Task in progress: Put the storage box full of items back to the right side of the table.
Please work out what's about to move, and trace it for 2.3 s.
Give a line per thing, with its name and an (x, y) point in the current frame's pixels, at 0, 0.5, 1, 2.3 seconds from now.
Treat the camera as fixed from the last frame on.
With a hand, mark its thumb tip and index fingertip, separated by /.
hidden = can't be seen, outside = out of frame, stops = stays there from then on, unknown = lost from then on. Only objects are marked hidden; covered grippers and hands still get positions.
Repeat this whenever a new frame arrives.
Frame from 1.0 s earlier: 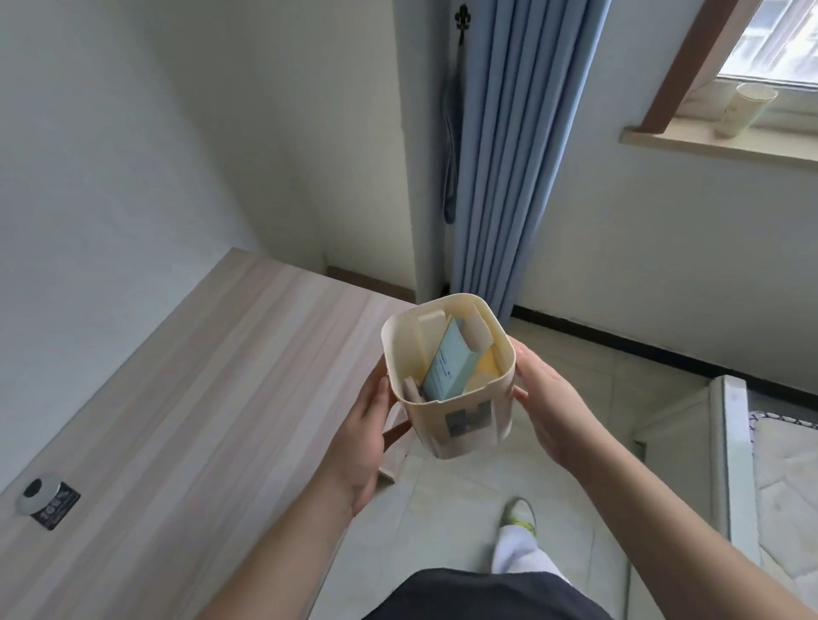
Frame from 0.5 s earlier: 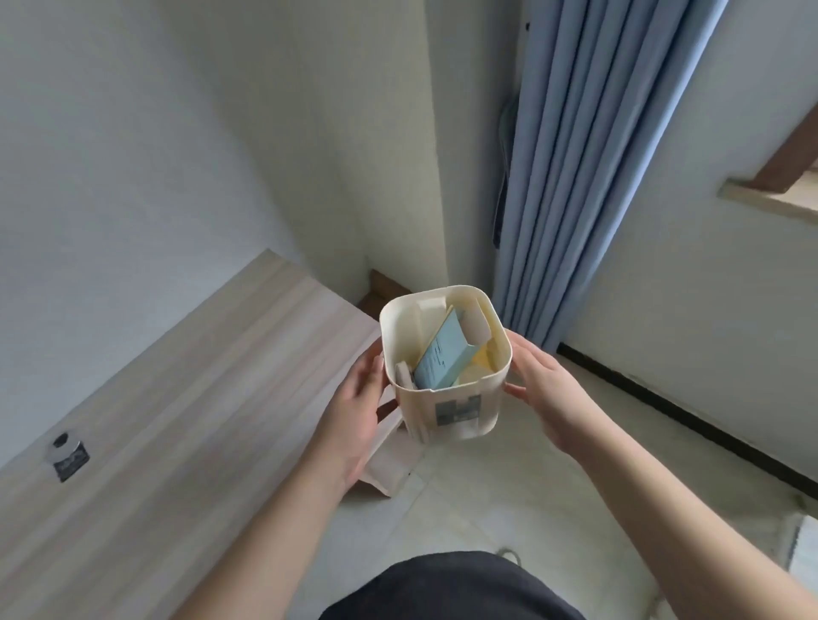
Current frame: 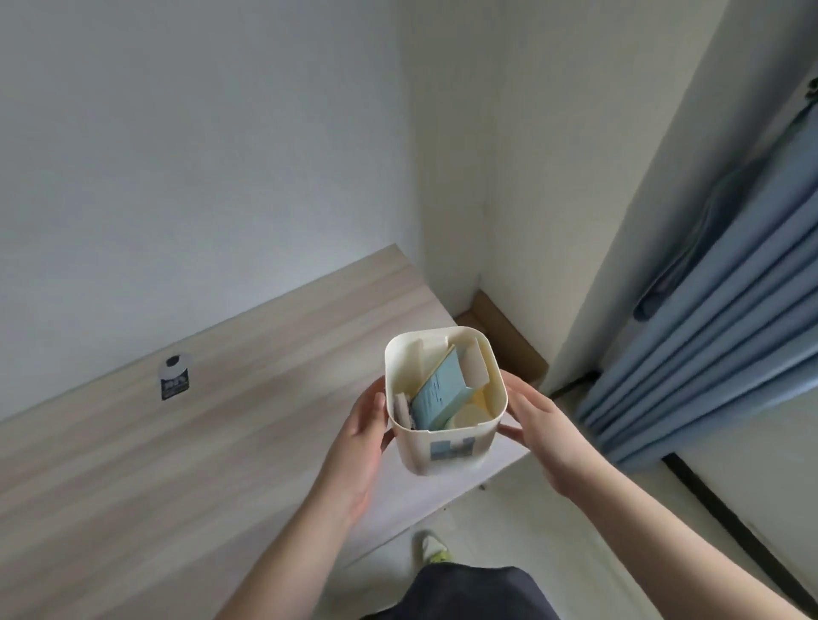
cream plastic storage box with items: (445, 398) (404, 329) (395, 281) (363, 233)
left hand: (381, 395)/(398, 375) (355, 330)/(366, 313) (354, 294)/(367, 287) (325, 234)/(344, 232)
right hand: (498, 377)/(477, 363) (448, 317)/(430, 304) (428, 264)/(413, 265) (397, 206)/(378, 223)

